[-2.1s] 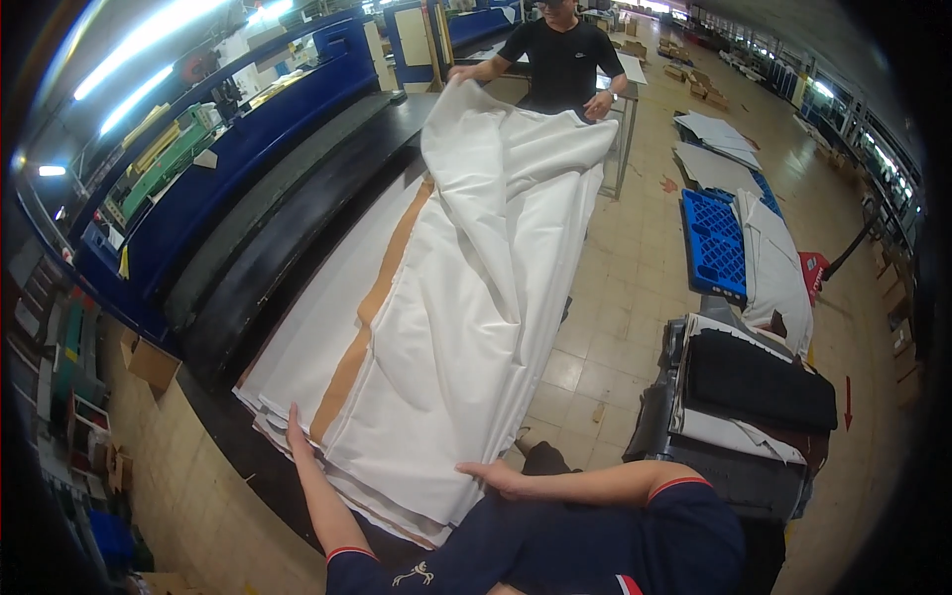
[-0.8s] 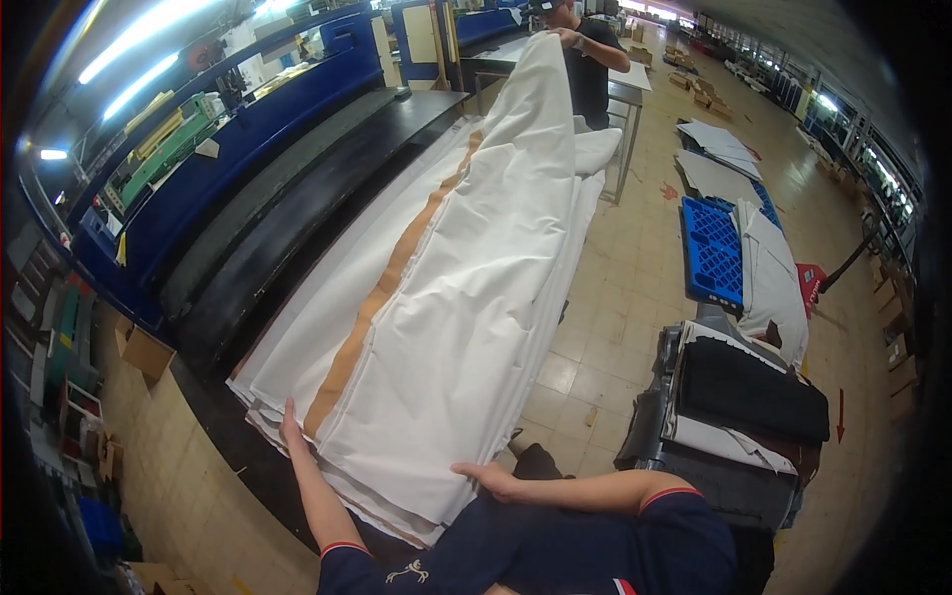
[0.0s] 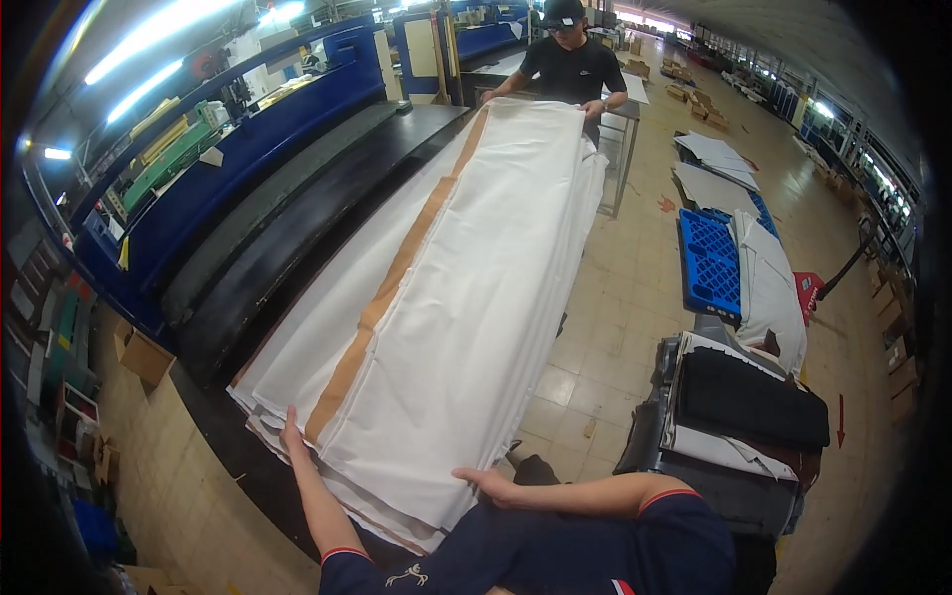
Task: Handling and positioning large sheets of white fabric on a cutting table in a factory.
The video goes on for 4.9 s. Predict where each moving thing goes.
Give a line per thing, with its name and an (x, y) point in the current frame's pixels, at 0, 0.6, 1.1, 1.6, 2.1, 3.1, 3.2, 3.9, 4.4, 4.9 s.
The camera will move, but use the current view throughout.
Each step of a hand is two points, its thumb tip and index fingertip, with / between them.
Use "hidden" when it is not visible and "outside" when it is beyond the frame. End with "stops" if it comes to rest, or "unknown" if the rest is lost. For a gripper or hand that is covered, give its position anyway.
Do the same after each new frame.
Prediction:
white fabric stack with tan stripe: (454, 305) (447, 317) (450, 320) (438, 316) (450, 301) (474, 250) stops
left hand: (291, 406)/(295, 414) (283, 401)/(294, 400) (287, 399)/(294, 398) (246, 336)/(242, 332) (258, 368)/(260, 373) (466, 307)/(458, 283) (466, 316)/(458, 294) (635, 185)/(628, 182) (690, 246)/(685, 250) (662, 211)/(659, 215)
right hand: (457, 471)/(461, 468) (457, 473)/(462, 472) (461, 474)/(465, 472) (426, 458)/(425, 449) (423, 480)/(419, 476) (572, 428)/(571, 433) (625, 411)/(621, 416) (672, 357)/(668, 364) (694, 306)/(690, 310) (734, 294)/(730, 295)

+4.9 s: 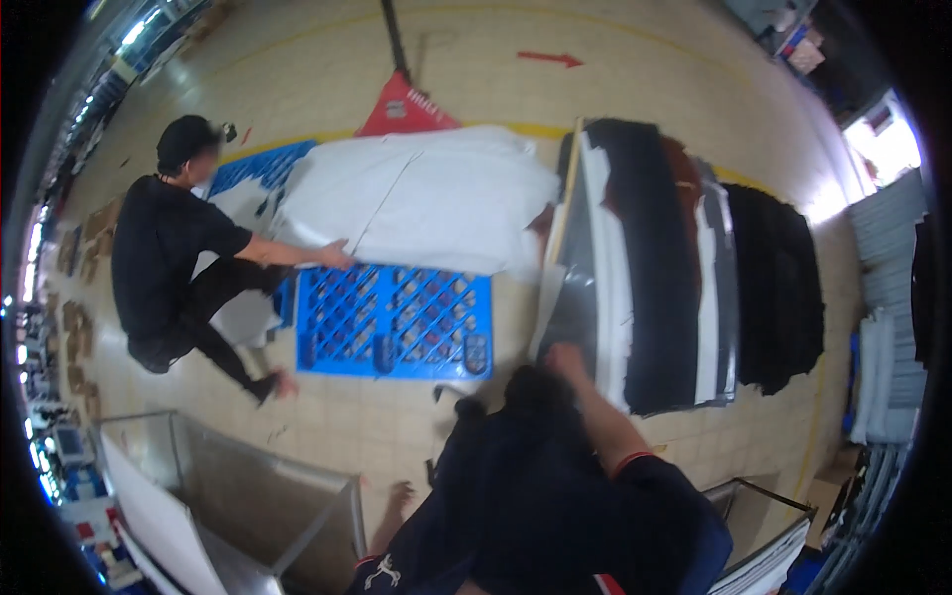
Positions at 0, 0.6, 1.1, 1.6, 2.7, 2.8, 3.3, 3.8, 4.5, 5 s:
left hand: (398, 475)/(401, 473) (408, 316)/(408, 315) (478, 335)/(477, 342) (482, 362)/(480, 371) (468, 355)/(470, 363) (467, 360)/(467, 368) (470, 398)/(461, 414) (476, 385)/(438, 402) (453, 371)/(416, 376) (456, 367)/(418, 373)
right hand: (553, 350)/(550, 352) (532, 280)/(534, 287) (522, 197)/(524, 198) (519, 190)/(526, 184) (553, 193)/(560, 193) (556, 191)/(562, 187) (530, 306)/(537, 291) (521, 318)/(531, 303) (523, 315)/(533, 303) (526, 311)/(535, 299)

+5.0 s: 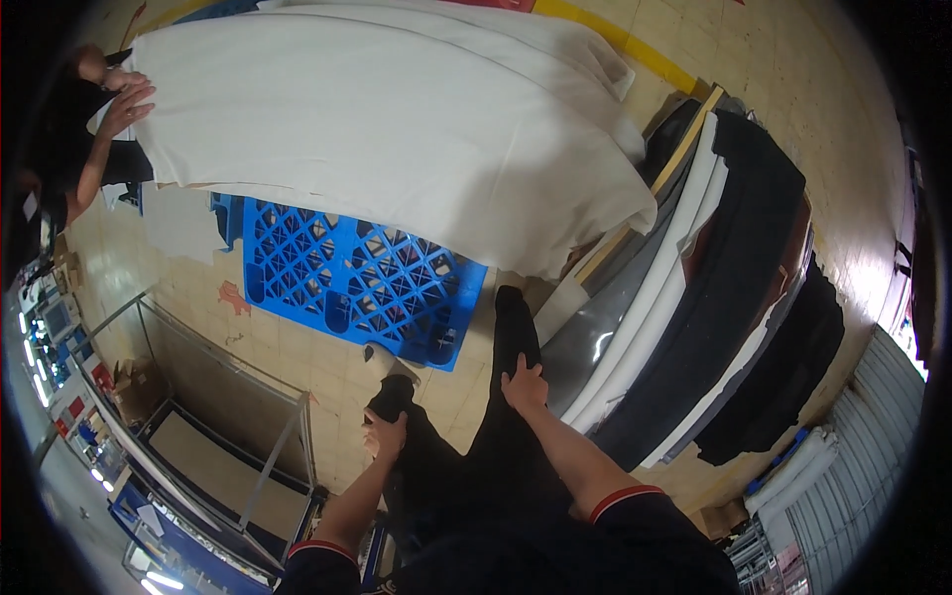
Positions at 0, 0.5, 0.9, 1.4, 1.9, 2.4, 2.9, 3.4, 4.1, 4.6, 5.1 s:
bundle of white fabric sheets: (394, 126) (394, 126) (394, 126) (394, 126) (394, 126) (394, 126) (394, 126) (394, 126) (365, 187) (419, 190) (412, 186)
left hand: (403, 417)/(361, 410) (399, 420)/(357, 415) (408, 415)/(367, 410) (406, 415)/(365, 410) (405, 408)/(377, 393) (425, 209)/(414, 191) (393, 348)/(384, 341) (419, 243)/(405, 228) (419, 310)/(422, 313) (424, 268)/(424, 279) (437, 246)/(428, 251)
right hand: (506, 376)/(526, 354) (500, 376)/(518, 355) (510, 375)/(528, 353) (510, 375)/(528, 354) (510, 371)/(527, 350) (516, 367)/(530, 351) (515, 366)/(528, 350) (511, 362)/(526, 348) (545, 200)/(556, 203) (512, 124)/(530, 107) (522, 132)/(531, 114)

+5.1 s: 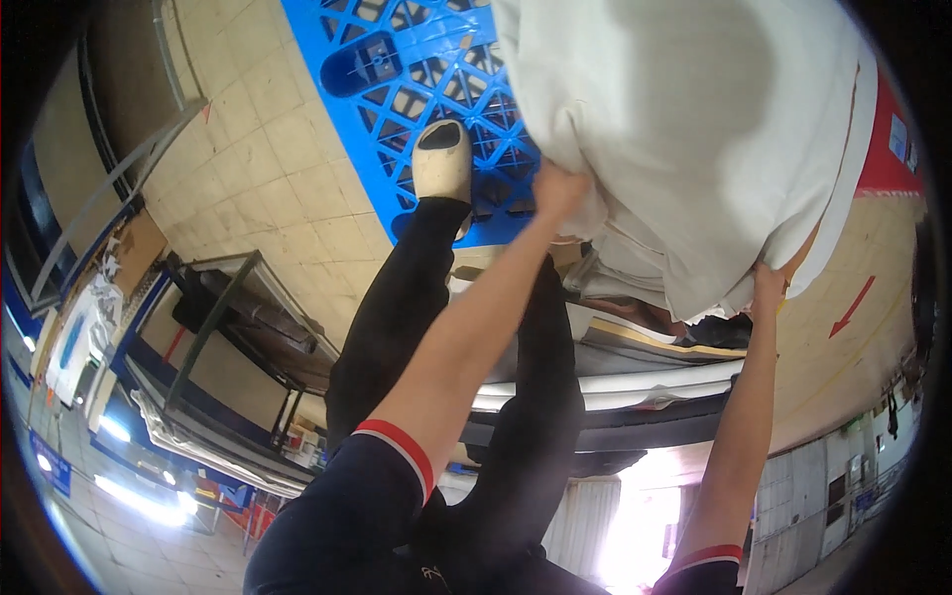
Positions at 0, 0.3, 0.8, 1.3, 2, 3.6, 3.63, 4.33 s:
bundle of white fabric sheets: (669, 119) (679, 113) (695, 92) (686, 99) hidden hidden hidden hidden
left hand: (592, 178)/(570, 155) (598, 198)/(572, 169) (634, 194)/(627, 146) (609, 170)/(557, 153) (559, 241)/(531, 234) unknown
right hand: (759, 261)/(771, 256) (768, 250)/(758, 248) (746, 243)/(760, 243) (744, 237)/(763, 237) (741, 265)/(712, 251) unknown

